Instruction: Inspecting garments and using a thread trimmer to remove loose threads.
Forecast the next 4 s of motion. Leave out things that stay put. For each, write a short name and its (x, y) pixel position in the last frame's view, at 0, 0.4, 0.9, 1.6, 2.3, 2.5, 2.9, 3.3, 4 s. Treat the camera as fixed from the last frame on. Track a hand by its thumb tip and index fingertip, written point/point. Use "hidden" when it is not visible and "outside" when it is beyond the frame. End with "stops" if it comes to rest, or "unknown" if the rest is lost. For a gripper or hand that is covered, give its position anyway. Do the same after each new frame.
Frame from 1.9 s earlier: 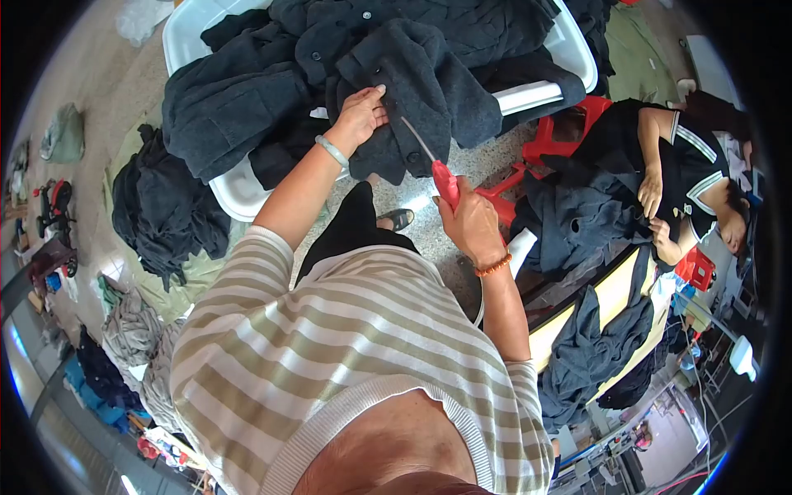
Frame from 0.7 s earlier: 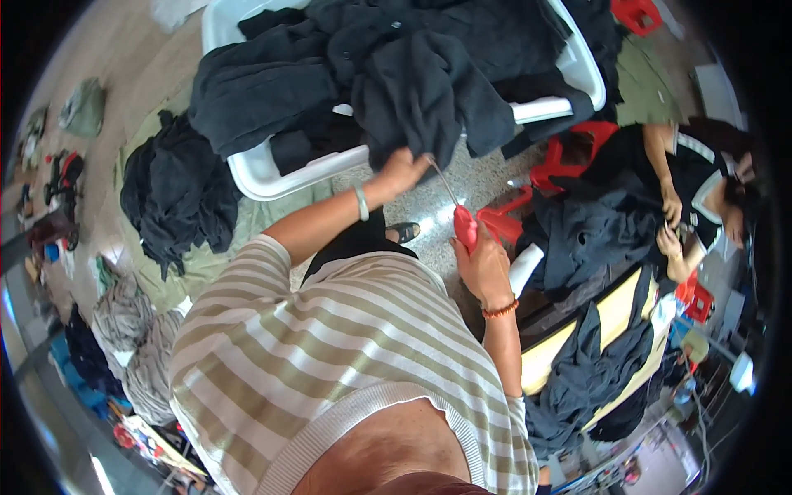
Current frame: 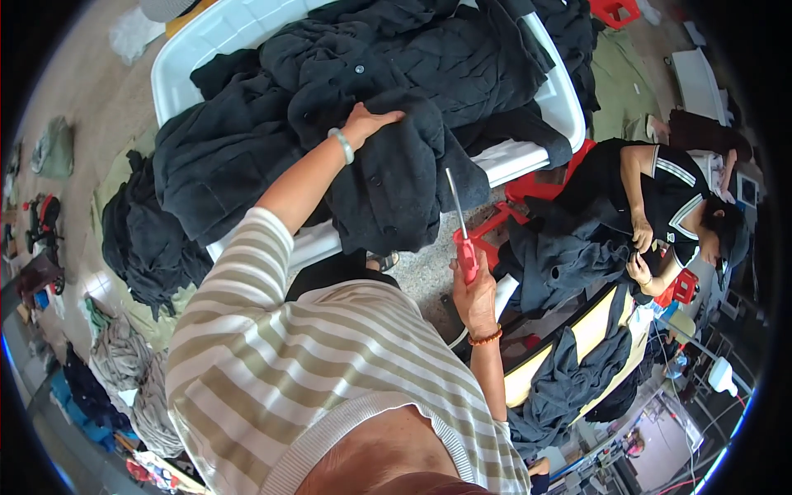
red-handled corded thread trimmer: (465, 255) (501, 210) (491, 60) (407, 104) (403, 110) (402, 112) stops
dark buttoned cardigan: (394, 167) (385, 115) (143, 87) (132, 213) (61, 279) (86, 241) (203, 154) (210, 146) (135, 160)
left hand: (396, 115)/(372, 111) (297, 21)/(309, 18) unknown
right hand: (458, 264)/(468, 249) (486, 219)/(496, 203) (461, 66)/(466, 59) (400, 121)/(416, 100) (226, 85)/(211, 52) (216, 60)/(206, 24) (279, 172)/(280, 140) (225, 103)/(240, 85) unknown

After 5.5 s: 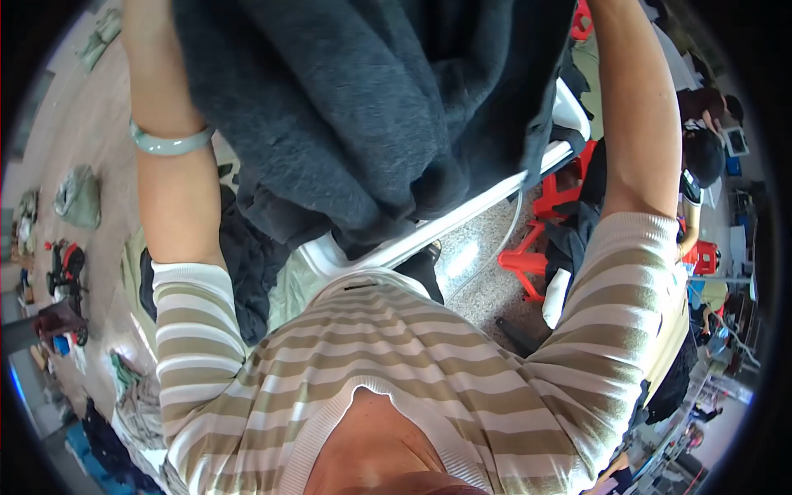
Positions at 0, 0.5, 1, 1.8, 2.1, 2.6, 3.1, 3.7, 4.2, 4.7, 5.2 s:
dark buttoned cardigan: (365, 105) (316, 186) (329, 170) (327, 159) (351, 155) (348, 167) (337, 164) (325, 169) (320, 166) (316, 166) (352, 155)

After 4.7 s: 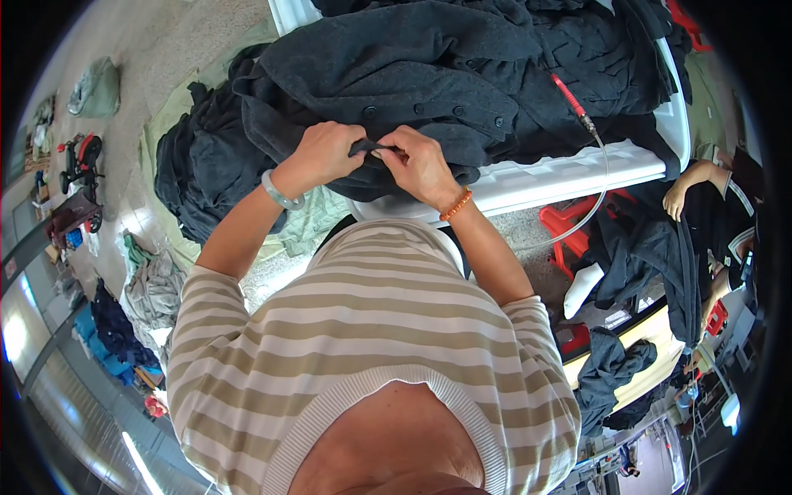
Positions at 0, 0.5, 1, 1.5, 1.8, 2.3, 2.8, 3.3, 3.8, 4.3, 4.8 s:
dark buttoned cardigan: (377, 99) (419, 86) (414, 80) (423, 82) (420, 78) (420, 76) (399, 90) (388, 83) (419, 66) (418, 73) (406, 78)
left hand: (362, 154)/(358, 145) (365, 106)/(369, 88) (369, 103)/(369, 101) (364, 121)/(370, 115) (359, 133)/(369, 121) (359, 121)/(364, 118) (352, 114)/(345, 110) (409, 120)/(409, 111) (411, 116)/(409, 112) (426, 121)/(431, 122) (424, 137)/(425, 134)
right hand: (384, 152)/(382, 145) (368, 148)/(369, 139) (375, 138)/(378, 129) (377, 134)/(382, 122) (375, 140)/(383, 131) (378, 137)/(373, 125) (401, 157)/(407, 149) (413, 164)/(415, 162) (420, 152)/(421, 144) (434, 142)/(443, 132) (427, 154)/(432, 148)

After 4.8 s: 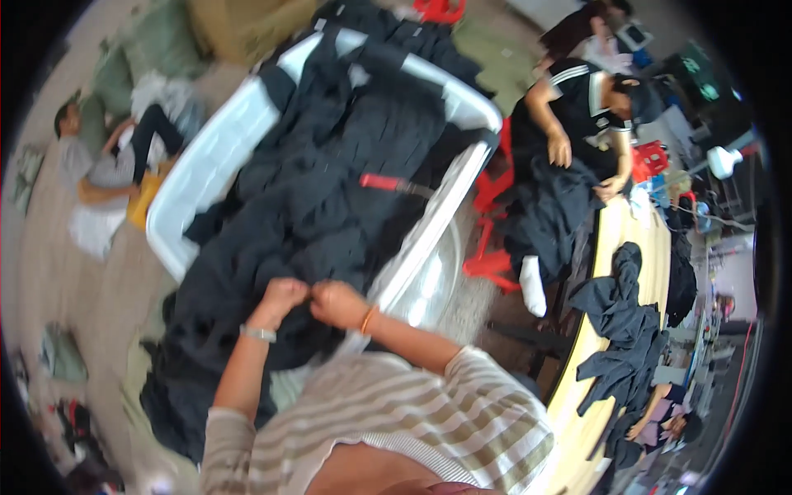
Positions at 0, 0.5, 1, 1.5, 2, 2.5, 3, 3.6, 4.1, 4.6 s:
dark buttoned cardigan: (266, 266) (268, 286) (268, 277) (272, 267) (274, 254) (273, 258) (272, 264) (276, 261) (273, 268) (267, 268)
left hand: (307, 296)/(307, 294) (302, 307)/(304, 301) (300, 304)/(302, 300) (300, 282)/(303, 276) (322, 283)/(320, 271) (330, 279)/(335, 277) (333, 293)/(338, 287) (326, 293)/(330, 291) (303, 270)/(306, 264) (332, 279)/(331, 279)
right hand: (314, 306)/(316, 299) (321, 314)/(315, 306) (311, 312)/(313, 309) (329, 306)/(331, 300) (333, 301)/(331, 297) (337, 290)/(338, 281) (339, 294)/(343, 285) (341, 301)/(336, 295) (345, 301)/(348, 300) (345, 301)/(347, 300)

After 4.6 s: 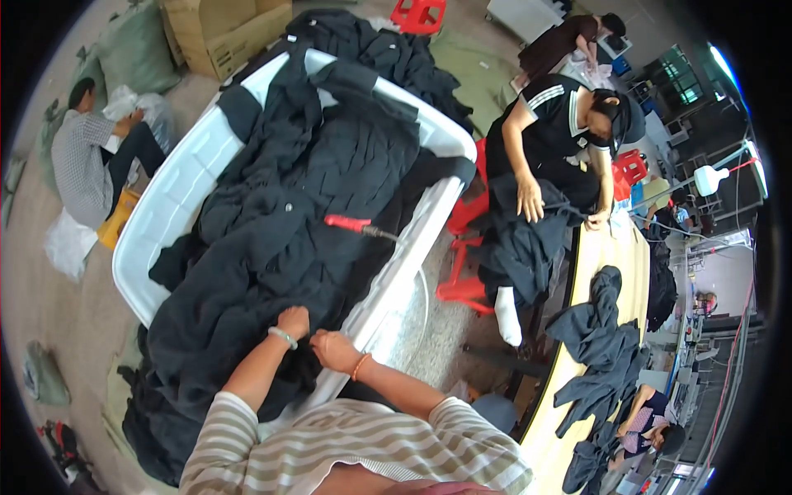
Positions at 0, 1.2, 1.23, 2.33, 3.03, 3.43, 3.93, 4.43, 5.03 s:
dark buttoned cardigan: (235, 316) (221, 349) (222, 356) (215, 352) (224, 358) (216, 361) (201, 421) (102, 481) (143, 433)
dark buttoned cardigan: hidden hidden hidden (236, 381) (236, 381) (236, 381) (236, 381) (236, 381) (230, 333)
left hand: (301, 324)/(301, 323) (315, 333)/(315, 331) (316, 337)/(315, 336) (343, 331)/(342, 329) (316, 347)/(319, 343) (317, 359)/(311, 343) (202, 381)/(194, 368) unknown
right hand: (315, 349)/(317, 348) (321, 348)/(320, 340) (322, 352)/(320, 343) (345, 344)/(338, 332) (335, 352)/(326, 346) (331, 355)/(336, 356) (308, 351)/(309, 348) (283, 332)/(284, 336) (329, 315)/(332, 315)

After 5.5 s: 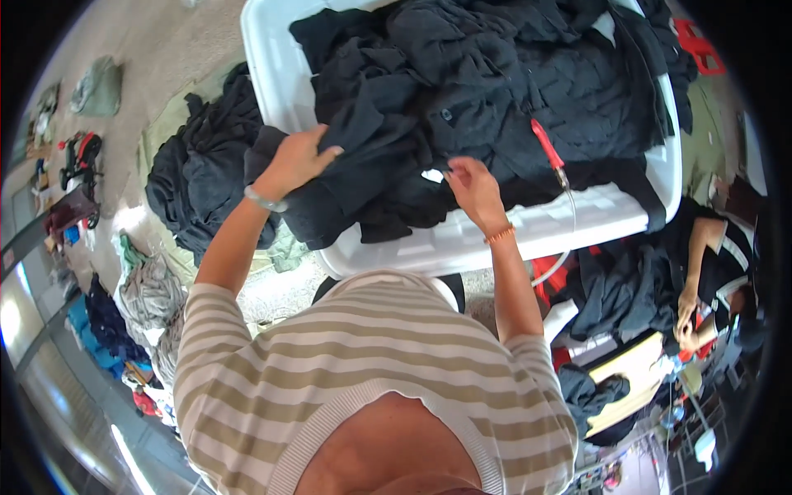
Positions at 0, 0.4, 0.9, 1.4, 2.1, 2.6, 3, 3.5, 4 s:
dark buttoned cardigan: (346, 155) (308, 157) (368, 157) (294, 113) (148, 283) (339, 99) (363, 94) (337, 107) (353, 59)
left hand: (338, 147)/(326, 128) (303, 70)/(307, 55) (288, 166)/(278, 137) (89, 131)/(94, 112) (68, 296)/(67, 240) (138, 50)/(132, 44) (289, 151)/(282, 143) (230, 161)/(236, 151) (273, 130)/(245, 100)
right hand: (449, 177)/(454, 166) (375, 172)/(401, 116) (474, 167)/(481, 137) (629, 54)/(633, 40) (354, 214)/(344, 179) outside (399, 178)/(413, 168) (463, 122)/(459, 133) (394, 109)/(407, 72)

